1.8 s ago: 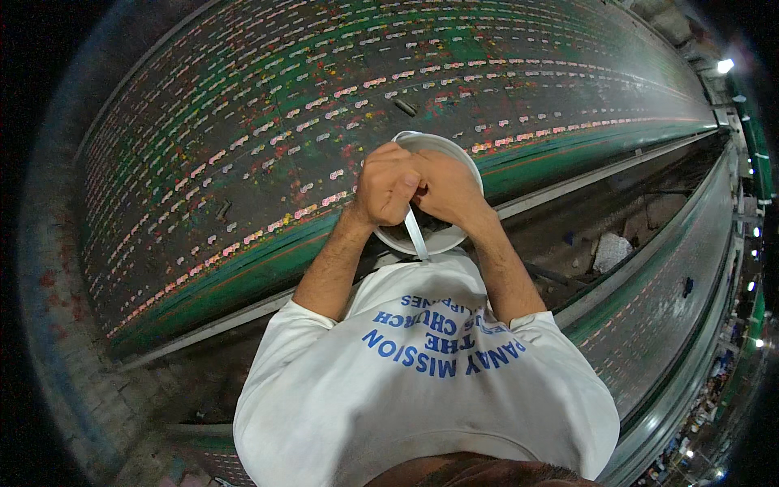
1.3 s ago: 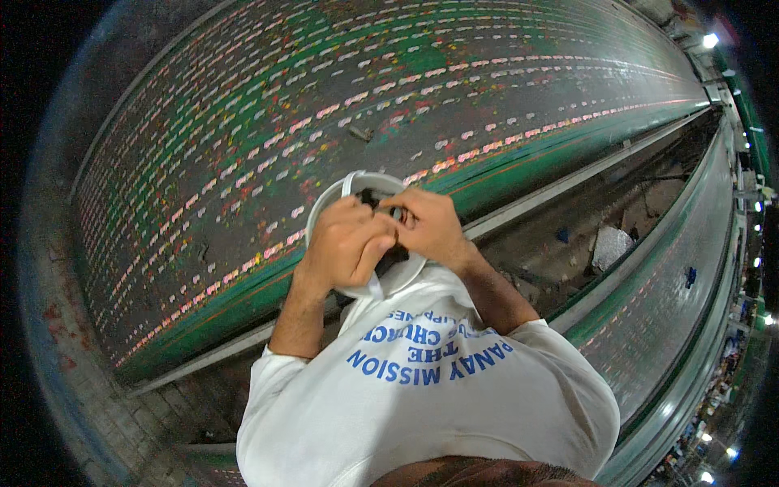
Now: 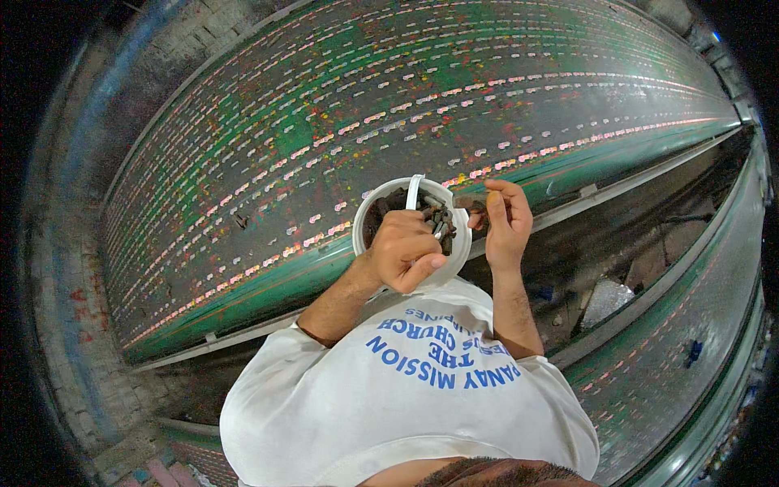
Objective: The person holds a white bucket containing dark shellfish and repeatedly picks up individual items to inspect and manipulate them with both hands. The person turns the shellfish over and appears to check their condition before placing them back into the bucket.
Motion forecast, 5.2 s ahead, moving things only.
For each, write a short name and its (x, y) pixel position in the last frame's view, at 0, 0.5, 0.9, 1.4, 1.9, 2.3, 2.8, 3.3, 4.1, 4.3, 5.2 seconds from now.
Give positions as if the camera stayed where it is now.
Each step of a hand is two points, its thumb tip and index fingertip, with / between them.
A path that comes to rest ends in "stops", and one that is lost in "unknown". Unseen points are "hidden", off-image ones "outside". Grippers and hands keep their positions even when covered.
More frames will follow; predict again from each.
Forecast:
white plastic bucket: (411, 234) (408, 221) (401, 221) (402, 217) (399, 221) (402, 223) (401, 220) (400, 216) (391, 219) (392, 222) (410, 215)
dark tubular piece: (472, 209) (421, 188) (414, 189) (422, 193) (420, 191) (420, 189) (420, 190) (454, 141) (355, 120) stops
left hand: (442, 259)/(421, 260) (411, 200)/(407, 180) (408, 201)/(408, 168) (409, 201)/(407, 180) (409, 202)/(408, 180) (408, 203)/(408, 178) (405, 203)/(406, 176) (403, 200)/(407, 191) (366, 194)/(391, 207) (362, 189)/(389, 205) (339, 197)/(372, 202)
right hand: (493, 193)/(485, 183) (446, 185)/(444, 173) (421, 171)/(409, 168) (420, 187)/(424, 180) (423, 191)/(427, 185) (422, 194)/(427, 191) (419, 193)/(426, 184) (436, 144)/(438, 137) (432, 187)/(428, 179) (437, 205)/(434, 196) (393, 228)/(386, 212)

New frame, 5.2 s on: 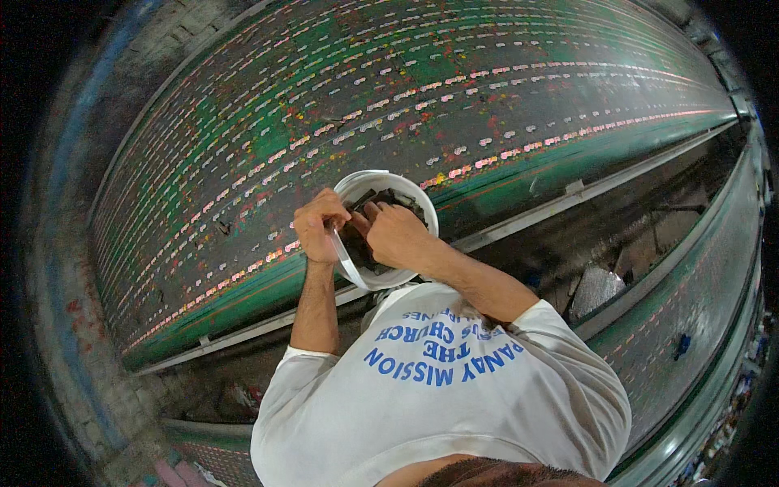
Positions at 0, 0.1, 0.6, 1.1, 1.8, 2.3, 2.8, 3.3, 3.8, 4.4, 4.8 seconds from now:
white plastic bucket: (383, 229) (386, 229) (385, 224) (387, 220) (587, 163) (612, 152) (596, 149) stops
dark tubular piece: hidden hidden (360, 207) (383, 209) (578, 159) (612, 145) (601, 139) (601, 136) (603, 140) (601, 137) (602, 129)
left hand: (310, 217)/(346, 215) (310, 217)/(346, 213) (355, 215)/(354, 195) (393, 216)/(380, 209) (591, 167)/(581, 153) (621, 153)/(610, 143) (603, 144)/(600, 131) (606, 143)/(601, 128) (606, 144)/(604, 130) (601, 143)/(600, 128) (601, 142)/(600, 123)
right hand: (371, 235)/(364, 218) (375, 235)/(371, 217) (372, 212)/(363, 192) (397, 208)/(386, 191) (591, 159)/(591, 145) (631, 150)/(630, 140) (618, 138)/(620, 133) (613, 136)/(617, 127) (617, 137)/(617, 133) (615, 135)/(618, 125) (611, 126)/(611, 115)

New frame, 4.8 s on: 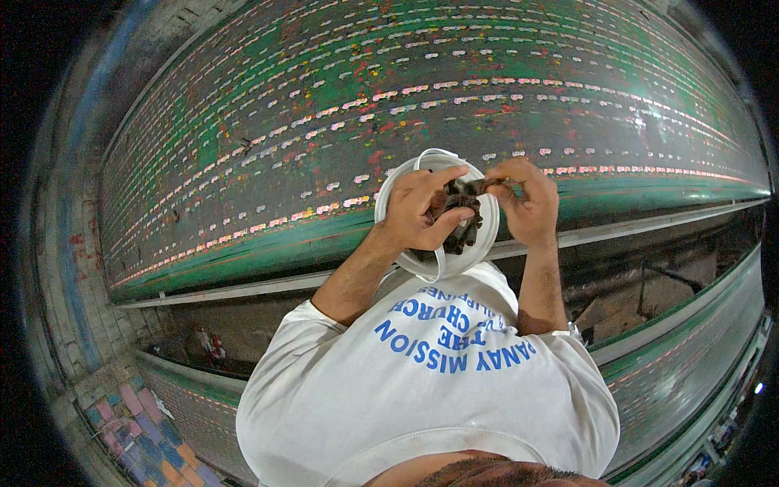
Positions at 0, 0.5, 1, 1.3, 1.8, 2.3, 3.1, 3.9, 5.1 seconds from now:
white plastic bucket: (437, 215) (434, 216) (425, 217) (424, 216) (425, 216) (464, 227) (622, 207) (678, 194) (675, 195)
dark tubular piece: (470, 189) (461, 130) (438, 120) stops
dark tubular piece: hidden hidden hidden hidden hidden hidden (653, 206) (699, 195) (678, 176)
left hand: (462, 209)/(462, 181) (459, 203)/(465, 190) (453, 206)/(459, 203) (451, 212)/(457, 215) (450, 213)/(456, 219) (519, 254)/(504, 256) (648, 216)/(631, 217) (697, 204)/(674, 204) (672, 187)/(674, 172)
right hand: (487, 186)/(491, 170) (459, 130)/(456, 121) (453, 210)/(450, 187) (436, 231)/(431, 211) (440, 237)/(440, 209) (449, 238)/(445, 219) (650, 209)/(651, 198) (692, 208)/(703, 196) (686, 185)/(690, 172)

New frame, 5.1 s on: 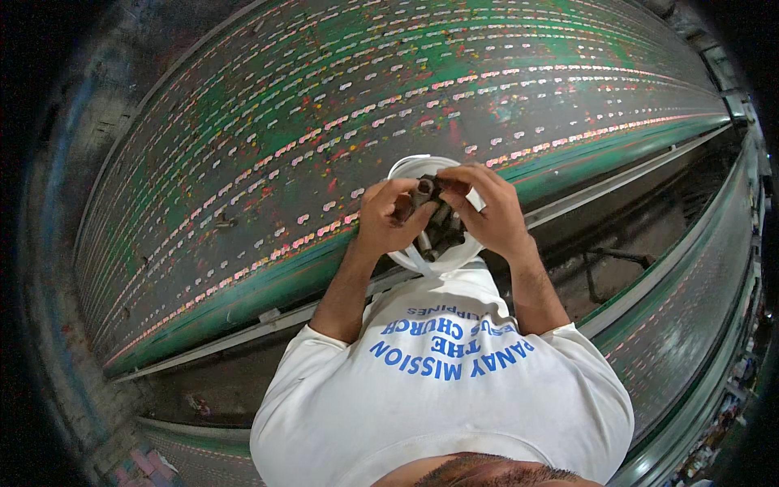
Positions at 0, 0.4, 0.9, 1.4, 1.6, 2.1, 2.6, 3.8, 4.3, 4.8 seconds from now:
dark tubular piece: (426, 189) (422, 188) (426, 188) (434, 193) (433, 191) (429, 188) (431, 189) (430, 190) (444, 149) (409, 129)
right hand: (446, 195)/(441, 174) (441, 193)/(440, 182) (440, 197)/(445, 186) (449, 204)/(456, 194) (447, 202)/(452, 199) (445, 196)/(449, 185) (444, 197)/(449, 186) (440, 197)/(446, 189) (457, 142)/(454, 144) (416, 125)/(420, 125)

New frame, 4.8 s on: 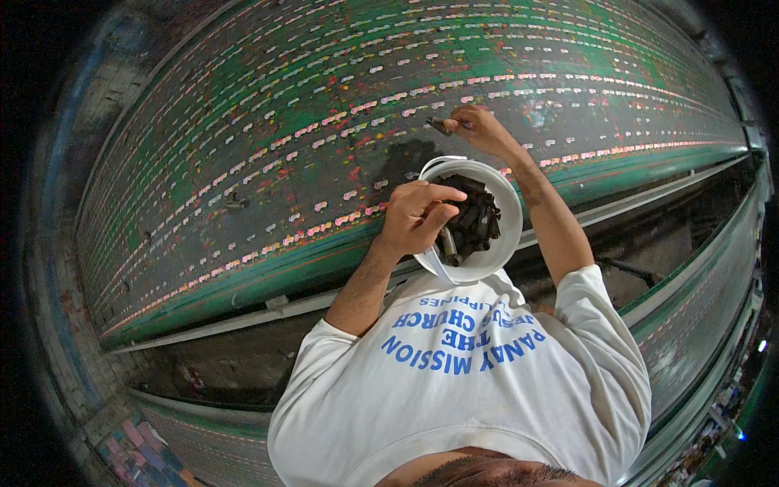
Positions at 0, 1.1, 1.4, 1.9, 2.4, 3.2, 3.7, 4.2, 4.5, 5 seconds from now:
white plastic bucket: (467, 220) (481, 223) (540, 215) (653, 184) (649, 177) (637, 173) stops
dark tubular piece: (439, 124) (421, 139) stops
dark tubular piece: hidden hidden (530, 171) (645, 166) (660, 168) (645, 156) stops
left hand: (454, 209)/(457, 198) (449, 209)/(457, 227) (542, 210)/(521, 224) (663, 182)/(635, 190) (653, 178)/(667, 163) (644, 163)/(641, 152) stops
right hand: (448, 121)/(451, 121) (455, 220)/(451, 200) (522, 181)/(528, 160) (642, 171)/(641, 156) (668, 162)/(658, 158) (656, 149)/(647, 154) (663, 162)/(652, 161) (658, 159)/(650, 164) (660, 166)/(658, 158) (659, 165)/(656, 159)

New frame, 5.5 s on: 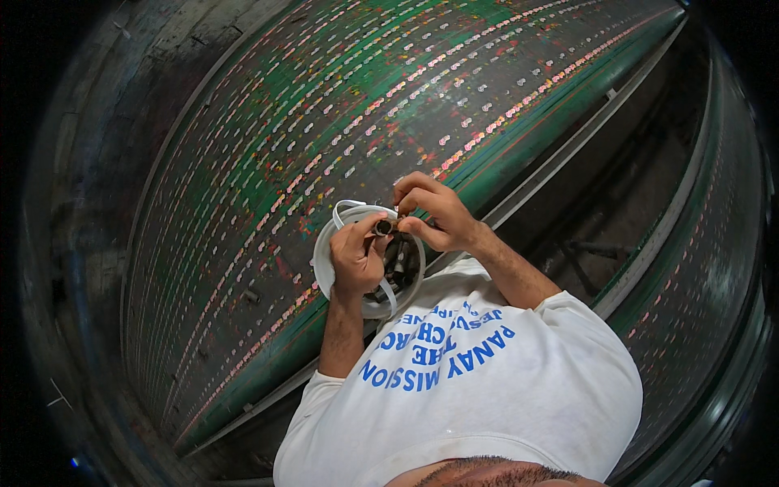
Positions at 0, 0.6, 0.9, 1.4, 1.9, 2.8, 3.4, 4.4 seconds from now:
white plastic bucket: (369, 261) (367, 261) (367, 262) (366, 262) (364, 263) (358, 267) stops
dark tubular piece: (385, 226) (382, 228) (383, 228) (377, 231) (371, 233) (355, 245) (359, 170) (314, 190)
left hand: (387, 231)/(383, 214) (390, 233)/(385, 216) (392, 233)/(387, 216) (390, 234)/(384, 216) (389, 233)/(383, 217) (396, 237)/(384, 217) (397, 243)/(387, 218) (340, 240)/(361, 239)
right hand: (398, 231)/(403, 214) (401, 227)/(406, 213) (401, 223)/(407, 213) (398, 235)/(405, 216) (396, 232)/(401, 217) (402, 231)/(409, 215) (378, 150)/(384, 153) (385, 260)/(385, 257)

